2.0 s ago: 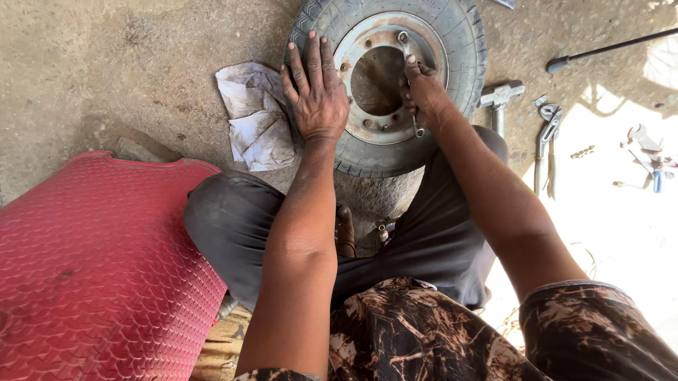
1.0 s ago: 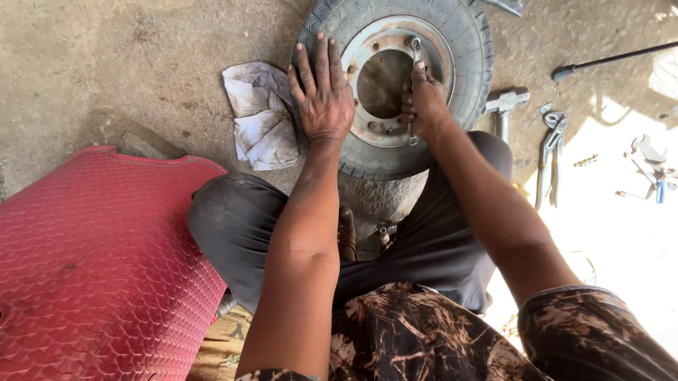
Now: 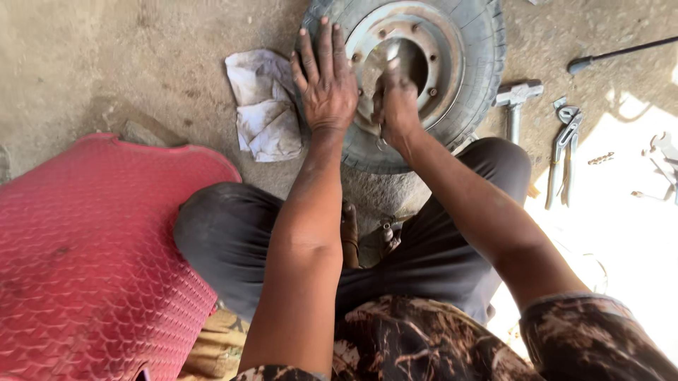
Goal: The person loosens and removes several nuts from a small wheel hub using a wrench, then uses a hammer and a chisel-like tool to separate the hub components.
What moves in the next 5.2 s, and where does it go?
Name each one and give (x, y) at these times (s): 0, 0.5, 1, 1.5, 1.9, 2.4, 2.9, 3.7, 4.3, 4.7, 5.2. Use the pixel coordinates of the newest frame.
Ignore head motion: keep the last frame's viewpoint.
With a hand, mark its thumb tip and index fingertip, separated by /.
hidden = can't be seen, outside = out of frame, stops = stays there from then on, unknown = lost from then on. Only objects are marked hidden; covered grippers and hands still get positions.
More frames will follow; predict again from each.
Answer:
small wheel with grey tire and metal rim: (400, 67) (401, 70) (401, 70) (404, 66) (415, 73) (418, 65) stops
silver double-ended ring wrench: (389, 90) (394, 111) (389, 156) (430, 153) (458, 119) (433, 49) (425, 68) (402, 84) (417, 75) (419, 73) (416, 79)
right hand: (394, 63)/(383, 81) (377, 106)/(376, 101) (363, 172)/(345, 127) (424, 158)/(380, 146) (442, 126)/(445, 108) (406, 39)/(416, 41) (406, 46)/(411, 53) (391, 58)/(390, 72) (406, 52)/(403, 77) (401, 56)/(403, 78) (401, 57)/(399, 84)

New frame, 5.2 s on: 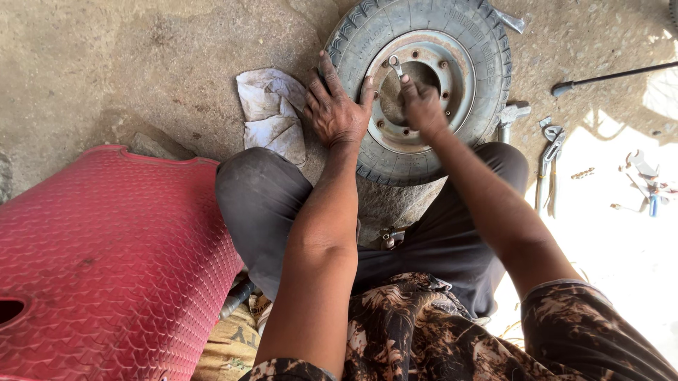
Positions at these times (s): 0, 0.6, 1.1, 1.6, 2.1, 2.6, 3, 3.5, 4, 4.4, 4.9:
silver double-ended ring wrench: (414, 102) (428, 81) (421, 90) (421, 95) (400, 108) (424, 87) (422, 91) (402, 106) (414, 100) (422, 92) (397, 107)
right hand: (401, 82)/(398, 105) (404, 74)/(416, 90) (402, 76)/(408, 90) (402, 84)/(414, 91) (393, 89)/(395, 99) (406, 78)/(417, 92) (404, 86)/(412, 92) (391, 84)/(395, 97) (399, 88)/(406, 104) (404, 84)/(411, 101) (391, 92)/(390, 109)

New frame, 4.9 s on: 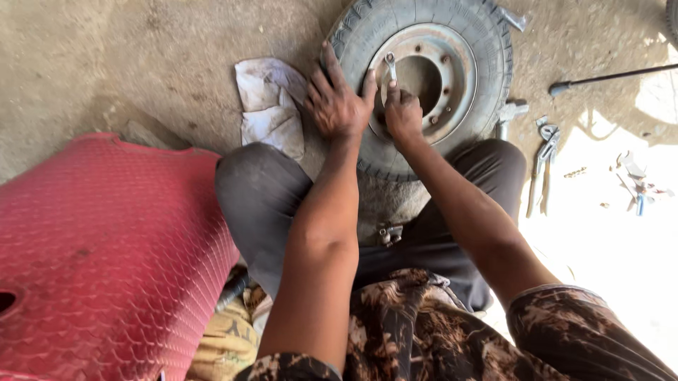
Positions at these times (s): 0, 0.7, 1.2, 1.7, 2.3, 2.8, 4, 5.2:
silver double-ended ring wrench: (399, 103) (402, 102) (401, 102) (421, 96) (434, 72) (421, 93) (431, 80) (417, 97)
right hand: (394, 87)/(392, 104) (394, 81)/(394, 103) (395, 81)/(393, 102) (409, 77)/(410, 106) (414, 65)/(423, 76) (405, 71)/(408, 99) (411, 78)/(424, 85) (405, 85)/(413, 97)

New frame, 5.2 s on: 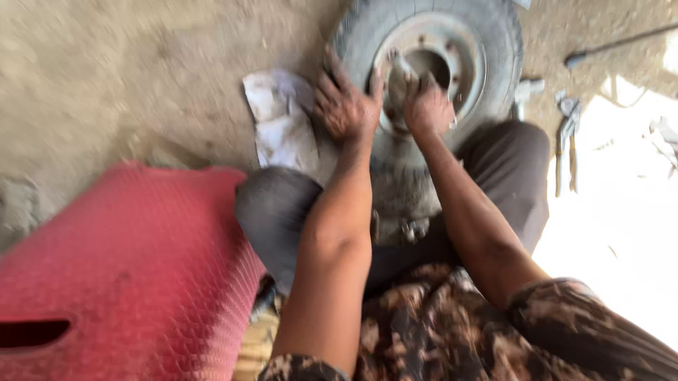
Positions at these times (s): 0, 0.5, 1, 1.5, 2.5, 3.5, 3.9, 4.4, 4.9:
silver double-ended ring wrench: (424, 90) (445, 61) (443, 61) (440, 67) (444, 71) (444, 71) (444, 71) (444, 71) (465, 68)
metal hammer: (520, 109) (520, 109) (520, 109) (520, 109) (575, 88) (570, 73) (553, 94) (532, 116) (515, 133)
right hand: (410, 80)/(419, 91) (419, 64)/(439, 74) (415, 62)/(429, 64) (408, 64)/(422, 62) (566, 78)/(579, 70) (558, 51)/(565, 25) (535, 81)/(543, 77) (497, 68)/(498, 47) (428, 62)/(429, 64)

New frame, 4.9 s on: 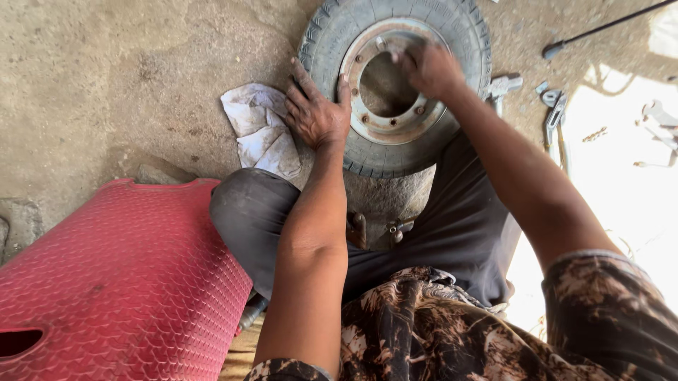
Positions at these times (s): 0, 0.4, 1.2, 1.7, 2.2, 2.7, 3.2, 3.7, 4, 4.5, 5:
small wheel with grey tire and metal rim: (394, 79) (396, 76) (392, 83) (389, 86) (392, 79) (390, 98) (391, 92) stops
silver double-ended ring wrench: (426, 66) (395, 110) (422, 157) (441, 191) (387, 168) (499, 153) (385, 89) (379, 83) stops
right hand: (397, 62)/(400, 63) (370, 100)/(373, 99) unknown

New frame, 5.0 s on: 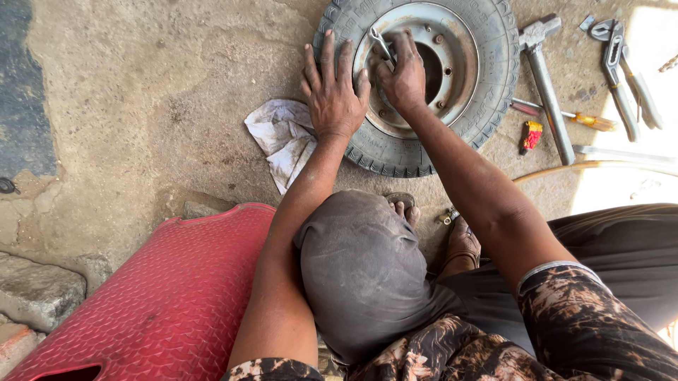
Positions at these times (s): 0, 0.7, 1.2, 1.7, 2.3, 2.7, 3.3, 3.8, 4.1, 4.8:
silver double-ended ring wrench: (397, 67) (399, 67) (399, 67) (400, 68) (419, 59) (425, 66) (389, 94) (404, 89) (415, 80) (403, 90)
right hand: (370, 61)/(386, 47) (373, 58)/(389, 58) (373, 56)/(387, 46) (372, 61)/(388, 46) (390, 38)/(401, 36) (391, 47)/(403, 59) (382, 63)/(384, 61) (383, 58)/(387, 70) (390, 56)/(389, 71) (390, 59)/(389, 73)

